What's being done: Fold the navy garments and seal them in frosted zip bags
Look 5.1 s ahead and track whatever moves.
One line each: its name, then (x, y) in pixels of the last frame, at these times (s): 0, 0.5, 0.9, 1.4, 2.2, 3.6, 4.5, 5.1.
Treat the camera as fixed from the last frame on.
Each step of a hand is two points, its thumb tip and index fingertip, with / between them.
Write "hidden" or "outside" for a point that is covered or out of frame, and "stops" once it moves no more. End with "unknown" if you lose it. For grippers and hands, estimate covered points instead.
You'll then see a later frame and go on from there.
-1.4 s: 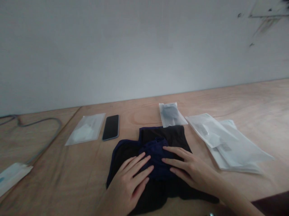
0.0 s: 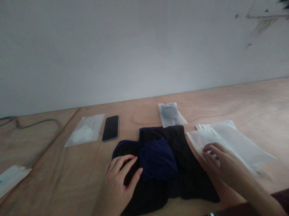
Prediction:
small folded navy garment: (158, 159) (158, 159) (161, 159) (147, 158) (156, 162) (156, 164) (158, 158) (160, 161)
frosted zip bag: (212, 145) (184, 139) (181, 137) (178, 138) (162, 138) (166, 142) (174, 150) (171, 152)
left hand: (139, 168)/(139, 159) (146, 163)/(141, 155) (149, 162)/(143, 155) (138, 158)/(130, 148) (152, 162)/(146, 152) (156, 153)/(152, 147) (157, 148)/(157, 149) (161, 146)/(160, 146)
right hand: (205, 153)/(203, 154) (191, 147)/(182, 148) (187, 147)/(178, 149) (182, 146)/(174, 150) (166, 155)/(160, 156) (177, 160)/(175, 164) (168, 168)/(170, 175) (165, 176)/(167, 181)

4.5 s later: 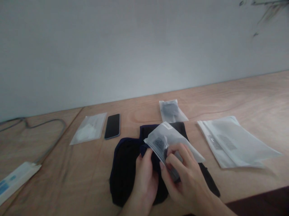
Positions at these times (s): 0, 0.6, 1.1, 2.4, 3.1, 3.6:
small folded navy garment: (157, 155) (159, 158) (164, 158) (163, 155) (167, 161) (169, 162)
frosted zip bag: (172, 147) (169, 149) (172, 157) (164, 154) (168, 163) (172, 163)
left hand: (157, 145)/(157, 146) (161, 143)/(160, 143) (165, 144)/(162, 139) (165, 155)/(158, 141) (146, 136)/(145, 140) (151, 134)/(151, 138)
right hand: (167, 164)/(169, 171) (164, 171)/(166, 176) (175, 150)/(168, 134) (172, 159)/(167, 140) (153, 131)/(151, 134) (153, 132)/(155, 135)

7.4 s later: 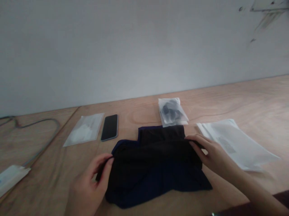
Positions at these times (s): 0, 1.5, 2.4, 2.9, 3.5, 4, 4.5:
black garment: (156, 153) (155, 155) (153, 156) (165, 152) (169, 151) (182, 145) (180, 149)
left hand: (113, 159)/(111, 154) (121, 171)/(122, 163) (126, 171)/(128, 167) (160, 177)/(167, 170) (148, 166)/(153, 161) (205, 168)/(205, 168) (170, 156)/(168, 144)
right hand: (193, 144)/(186, 141) (186, 142)/(177, 141) (136, 134)/(132, 136) (158, 135)/(154, 136) (152, 137)/(150, 137) (190, 136)/(188, 135) (189, 147)/(183, 140)

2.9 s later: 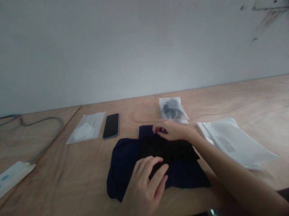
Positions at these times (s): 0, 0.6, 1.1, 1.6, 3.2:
black garment: (165, 150) (168, 149) (182, 144) (179, 148) (156, 156)
left hand: (159, 174)/(166, 167) (148, 163)/(153, 159) (203, 165)/(204, 165) (170, 154)/(168, 143) (133, 165)/(137, 159)
right hand: (158, 133)/(154, 135) (152, 135)/(150, 136) (189, 134)/(187, 134) (188, 146)/(182, 139) unknown

